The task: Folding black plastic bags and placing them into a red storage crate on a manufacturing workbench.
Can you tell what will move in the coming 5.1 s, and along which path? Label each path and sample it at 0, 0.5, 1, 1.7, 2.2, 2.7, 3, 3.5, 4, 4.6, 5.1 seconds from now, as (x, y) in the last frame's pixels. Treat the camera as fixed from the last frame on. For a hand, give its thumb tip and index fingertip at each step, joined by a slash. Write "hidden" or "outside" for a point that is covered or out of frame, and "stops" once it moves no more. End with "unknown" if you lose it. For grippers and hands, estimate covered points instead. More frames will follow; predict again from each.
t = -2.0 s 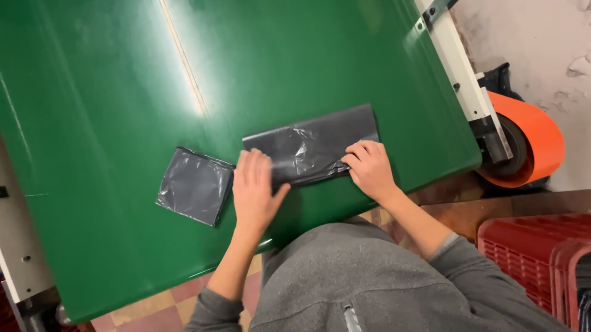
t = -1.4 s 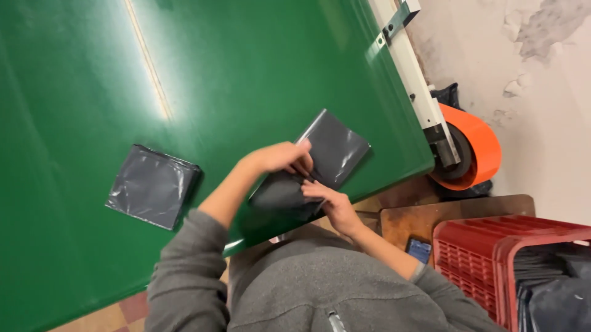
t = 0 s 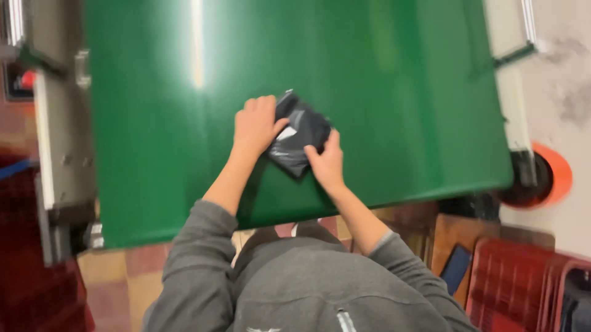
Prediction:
black plastic bag: (290, 148) (340, 193) outside hidden hidden hidden hidden hidden hidden hidden hidden
black plastic bag: (299, 132) (359, 193) outside outside outside hidden hidden hidden hidden hidden hidden
black plastic bag: hidden hidden hidden hidden hidden hidden hidden (359, 73) (336, 171) (375, 223) (327, 169)
left hand: (287, 121)/(271, 103) (336, 182)/(344, 165) (506, 305)/(532, 302) (442, 302)/(448, 293) (399, 302)/(398, 290) (367, 303)/(367, 290) (362, 308)/(360, 294) (364, 300)/(362, 286) (359, 279)/(350, 241) (319, 314)/(319, 304) (264, 114)/(262, 107)
right hand: (307, 146)/(322, 128) (370, 206)/(400, 172) outside outside outside (402, 317)/(406, 305) (391, 296)/(395, 279) (409, 264)/(407, 242) (414, 245)/(395, 228) (402, 287)/(398, 282) (377, 129)/(379, 120)

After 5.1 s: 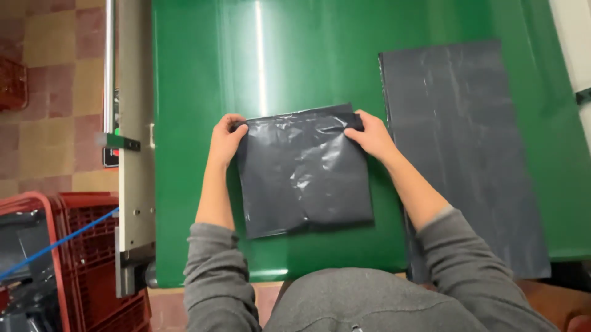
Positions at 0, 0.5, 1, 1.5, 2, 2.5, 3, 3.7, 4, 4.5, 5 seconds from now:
black plastic bag: (305, 172) (304, 163) (313, 184) (322, 188) (328, 190) (339, 194) (365, 185) (304, 194) stops
black plastic bag: (462, 157) (462, 157) (462, 157) (462, 157) (462, 157) (462, 157) (462, 157) (448, 144) (451, 148) (419, 132) (424, 133)
left hand: (246, 127)/(244, 122) (286, 140)/(280, 129) (233, 176)/(269, 174) (302, 234)/(300, 226) (304, 231)/(303, 228) (319, 249)/(320, 244) (355, 189)/(344, 190) (467, 266)/(486, 256) (459, 208)/(448, 208) (406, 74)/(395, 79) (430, 85)/(439, 89)
right hand: (346, 131)/(349, 123) (335, 115)/(338, 105) (363, 197)/(357, 191) (355, 218)/(353, 200) (330, 224)/(331, 221) (329, 252)/(323, 237) (389, 208)/(385, 206) (569, 266)/(565, 232) outside/(587, 196) (486, 58)/(490, 42) (493, 61)/(494, 57)

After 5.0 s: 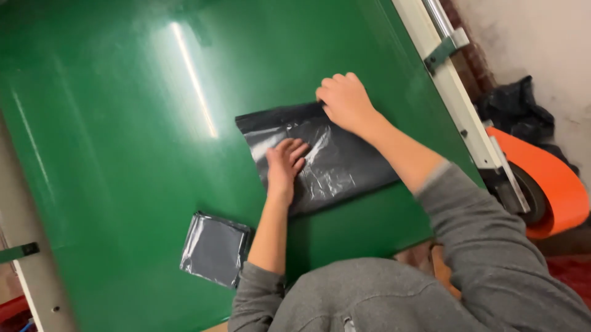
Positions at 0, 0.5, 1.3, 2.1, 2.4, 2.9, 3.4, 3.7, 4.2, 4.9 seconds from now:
black plastic bag: (215, 249) (215, 249) (215, 249) (245, 263) (247, 257) hidden hidden hidden hidden hidden
black plastic bag: (323, 159) (331, 169) (373, 178) (266, 210) (269, 214) (189, 257) outside outside hidden hidden
left hand: (269, 147)/(292, 139) (313, 232)/(279, 209) (352, 227)/(345, 225) (166, 307)/(154, 305) (176, 282)/(160, 283) (214, 299)/(203, 291) outside outside/(312, 330) outside outside
right hand: (325, 106)/(322, 103) (380, 211)/(374, 208) (403, 245)/(400, 241) (222, 308)/(225, 280) (209, 297)/(219, 271) outside/(218, 326) outside outside outside outside

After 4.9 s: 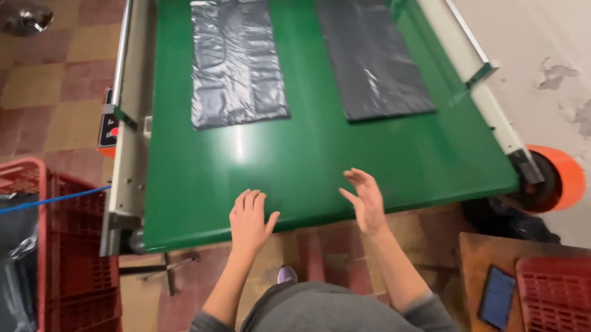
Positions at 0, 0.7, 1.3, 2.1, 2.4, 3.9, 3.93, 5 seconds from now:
black plastic bag: (237, 61) (227, 121) (249, 126) (246, 121) (244, 119) (284, 141) (285, 139) (252, 147)
black plastic bag: (377, 57) (377, 57) (377, 57) (377, 57) (377, 57) (377, 57) (377, 57) (351, 101)
left hand: (275, 214)/(263, 197) (269, 196)/(261, 178) (219, 201)/(220, 193) (200, 87)/(196, 88) (215, 89)/(208, 91) (268, 130)/(255, 134) (269, 126)/(256, 130) (307, 86)/(315, 94)
right hand: (362, 186)/(356, 171) (273, 184)/(273, 154) (291, 177)/(288, 170) (258, 83)/(260, 66) (261, 91)/(262, 81) (295, 153)/(294, 154) (296, 152)/(296, 152) (390, 75)/(388, 71)

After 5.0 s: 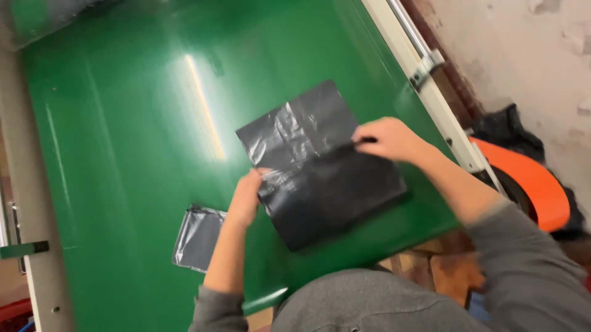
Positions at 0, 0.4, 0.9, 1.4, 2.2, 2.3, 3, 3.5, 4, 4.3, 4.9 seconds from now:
black plastic bag: (199, 239) (199, 239) (199, 239) (199, 239) (199, 239) (199, 239) (211, 281) (202, 292) outside outside hidden
black plastic bag: (319, 166) (323, 169) (328, 175) (339, 174) (379, 177) (389, 172) (255, 219) (255, 236) (239, 315) (403, 320) outside
left hand: (257, 171)/(270, 173) (263, 134)/(257, 133) (259, 164)/(289, 150) (329, 242)/(318, 225) (351, 197)/(333, 191) (353, 195)/(343, 191) (177, 262)/(164, 263) (181, 274)/(168, 264) outside outside outside
right hand: (361, 150)/(358, 142) (322, 106)/(319, 89) (331, 120)/(329, 116) (381, 202)/(376, 199) (390, 210)/(387, 208) (397, 206)/(398, 208) (206, 287)/(212, 262) (197, 301)/(205, 263) outside outside outside

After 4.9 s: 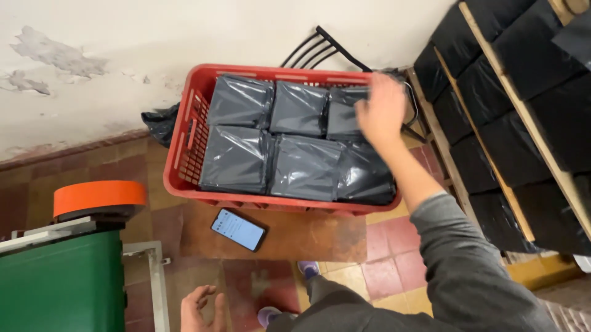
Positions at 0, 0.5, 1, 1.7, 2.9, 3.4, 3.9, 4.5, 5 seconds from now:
black plastic bag: (349, 113) (365, 113) hidden hidden hidden hidden hidden hidden hidden
left hand: (221, 293)/(206, 286) (221, 320)/(207, 314) outside outside outside outside outside outside outside
right hand: (357, 105)/(369, 77) (330, 134)/(335, 101) (296, 223)/(285, 201) outside outside outside outside outside outside

